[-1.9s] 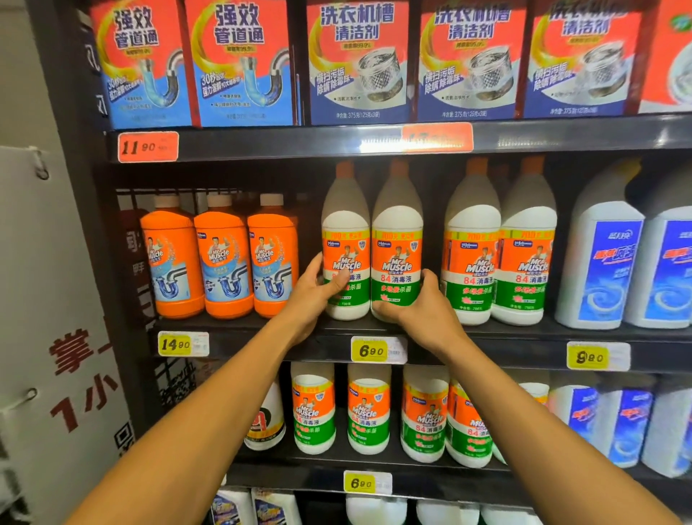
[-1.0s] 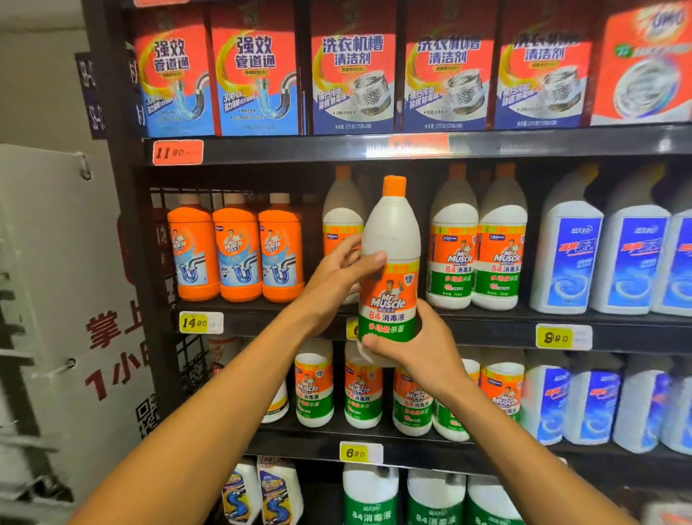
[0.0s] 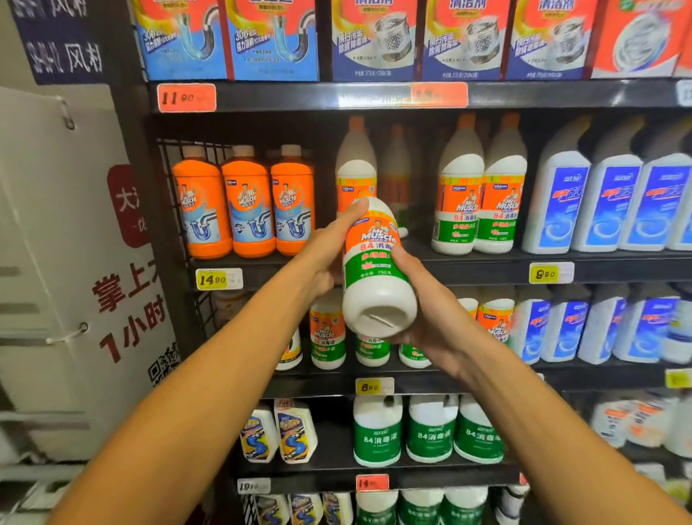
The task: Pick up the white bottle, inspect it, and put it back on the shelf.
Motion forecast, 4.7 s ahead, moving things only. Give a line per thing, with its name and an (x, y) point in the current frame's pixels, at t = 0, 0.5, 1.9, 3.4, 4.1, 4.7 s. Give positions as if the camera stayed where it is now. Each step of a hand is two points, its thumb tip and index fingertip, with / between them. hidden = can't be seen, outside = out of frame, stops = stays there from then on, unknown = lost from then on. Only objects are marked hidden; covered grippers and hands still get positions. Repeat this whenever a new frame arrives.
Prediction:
white Mr Muscle disinfectant bottle: (375, 260) (390, 256) (456, 258) (449, 247) (441, 253) (431, 250)
left hand: (373, 206)/(377, 226) (389, 201)/(389, 223) (472, 292)/(480, 214) (434, 181)/(429, 204) (444, 189)/(439, 180) (454, 209)/(438, 185)
right hand: (389, 250)/(364, 267) (410, 236)/(378, 259) (430, 293)/(436, 240) (510, 256)/(420, 262) (489, 314)/(410, 274) (411, 309)/(427, 255)

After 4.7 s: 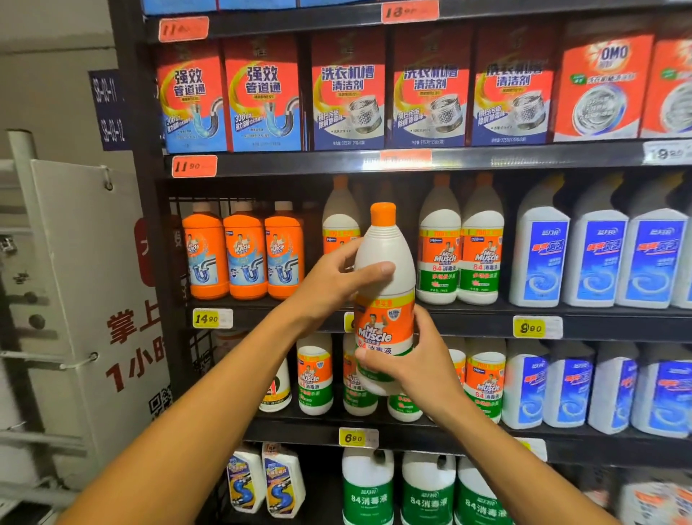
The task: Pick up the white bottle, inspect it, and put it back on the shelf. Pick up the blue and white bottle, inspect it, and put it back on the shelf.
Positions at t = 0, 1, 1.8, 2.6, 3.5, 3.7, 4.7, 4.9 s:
white Mr Muscle disinfectant bottle: (384, 301) (392, 251) stops
left hand: (393, 264)/(389, 241) (399, 216)/(388, 219) (400, 229)/(387, 221) (389, 268)/(382, 245) (386, 274)/(372, 260) (388, 277)/(374, 262) (476, 266)/(480, 251) (507, 270)/(509, 260)
right hand: (357, 357)/(385, 305) (377, 264)/(394, 255) (382, 278)/(399, 259) (392, 287)/(408, 262) (429, 288)/(431, 272) (447, 290)/(446, 276) (524, 270)/(538, 259) (545, 276)/(567, 261)

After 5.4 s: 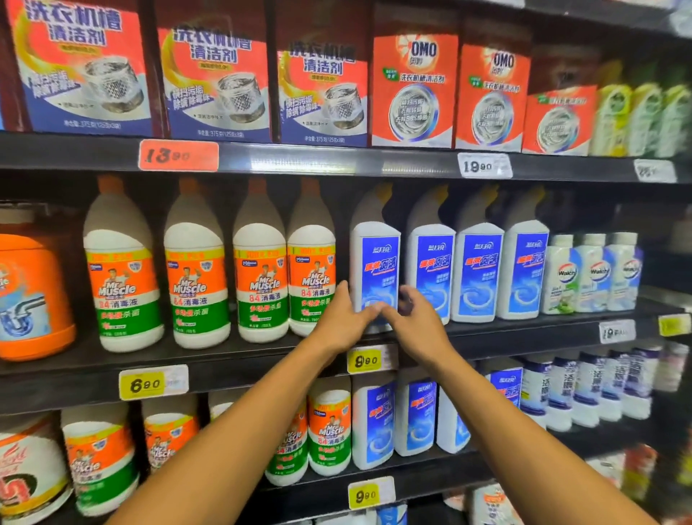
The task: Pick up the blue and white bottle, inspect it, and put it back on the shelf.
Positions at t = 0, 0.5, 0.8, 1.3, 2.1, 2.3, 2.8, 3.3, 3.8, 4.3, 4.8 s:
blue and white toilet cleaner bottle: (375, 264) (376, 268) (377, 286) (396, 345) (365, 480) (356, 489) (335, 502) (303, 508) (282, 495) (250, 509) (239, 512)
left hand: (383, 304)/(364, 290) (367, 300)/(365, 290) (369, 314)/(368, 311) (393, 358)/(378, 343) (354, 493)/(342, 467) (346, 506)/(336, 475) outside/(318, 485) (290, 520)/(287, 482) (266, 516)/(264, 470) outside/(224, 481) outside/(205, 483)
right hand: (377, 303)/(386, 294) (381, 310)/(388, 299) (387, 322)/(388, 315) (417, 396)/(407, 365) outside/(377, 496) outside/(360, 518) outside outside outside/(290, 519) outside/(272, 505) outside/(262, 492)

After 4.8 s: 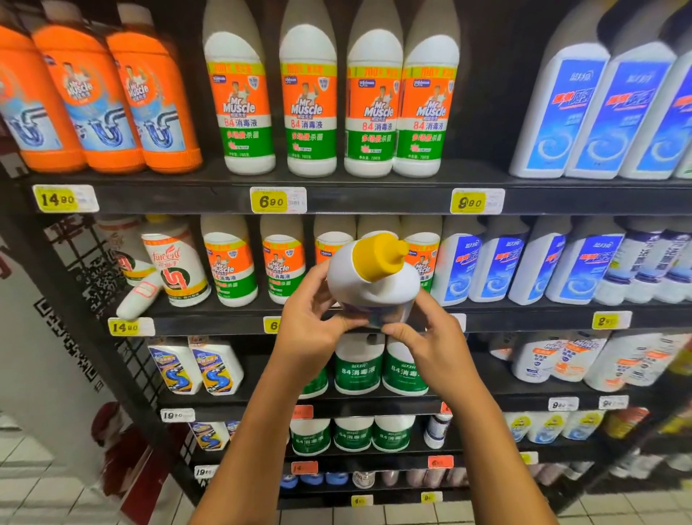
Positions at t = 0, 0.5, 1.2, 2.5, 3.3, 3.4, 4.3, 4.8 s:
blue and white toilet cleaner bottle: (374, 289) (370, 290) (397, 302) (457, 298) (450, 275) (457, 277) (473, 282) (487, 292)
left hand: (369, 318)/(355, 259) (357, 321)/(343, 265) (384, 309)/(375, 263) (447, 278)/(438, 265) (441, 257)/(435, 248) (442, 258)/(441, 249) (489, 301)/(457, 252) (478, 325)/(494, 263)
right hand: (385, 326)/(389, 281) (372, 340)/(378, 299) (405, 351)/(396, 316) (475, 327)/(458, 319) (496, 319)/(462, 311) (501, 321)/(467, 310) (468, 339)/(472, 295) (472, 323)/(473, 293)

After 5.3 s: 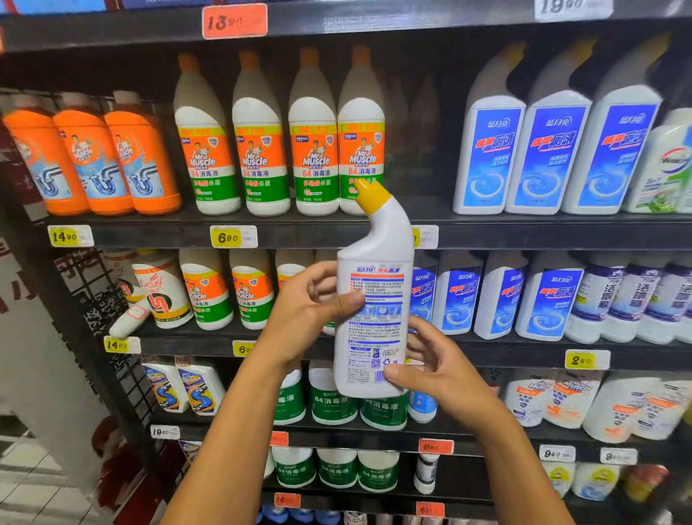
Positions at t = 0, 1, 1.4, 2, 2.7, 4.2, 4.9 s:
blue and white toilet cleaner bottle: (373, 301) (374, 281) (374, 253) (374, 225) (414, 193) (422, 153) (433, 148)
left hand: (361, 296)/(360, 273) (358, 248)/(359, 260) (364, 242)/(354, 234) (350, 217)/(366, 197) (421, 180)/(404, 146) (435, 146)/(410, 119) (455, 118)/(432, 77)
right hand: (385, 371)/(383, 325) (389, 311)/(377, 300) (343, 324)/(375, 268) (354, 281)/(356, 246) (405, 216)/(415, 201) (480, 173)/(490, 175) (499, 168)/(509, 171)

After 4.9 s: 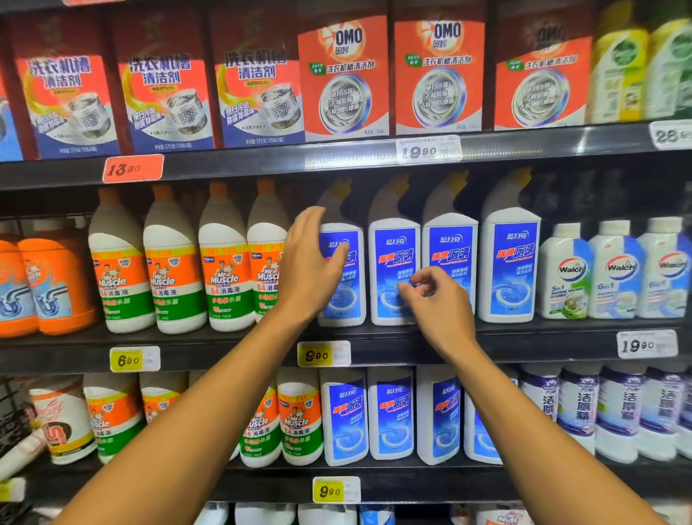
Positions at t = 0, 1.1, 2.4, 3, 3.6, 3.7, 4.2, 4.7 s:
blue and white toilet cleaner bottle: (394, 260) (404, 256) (222, 454) (196, 524) outside outside (265, 501) (269, 495)
left hand: (345, 242)/(321, 207) (417, 253)/(400, 196) (156, 466)/(181, 426) outside/(123, 508) (184, 485)/(215, 493) (202, 481)/(228, 489) (226, 449)/(235, 471) (228, 450)/(239, 445)
right hand: (402, 282)/(412, 285) (398, 301)/(426, 268) outside/(233, 461) outside outside outside (268, 477)/(233, 502) (266, 490)/(253, 481)

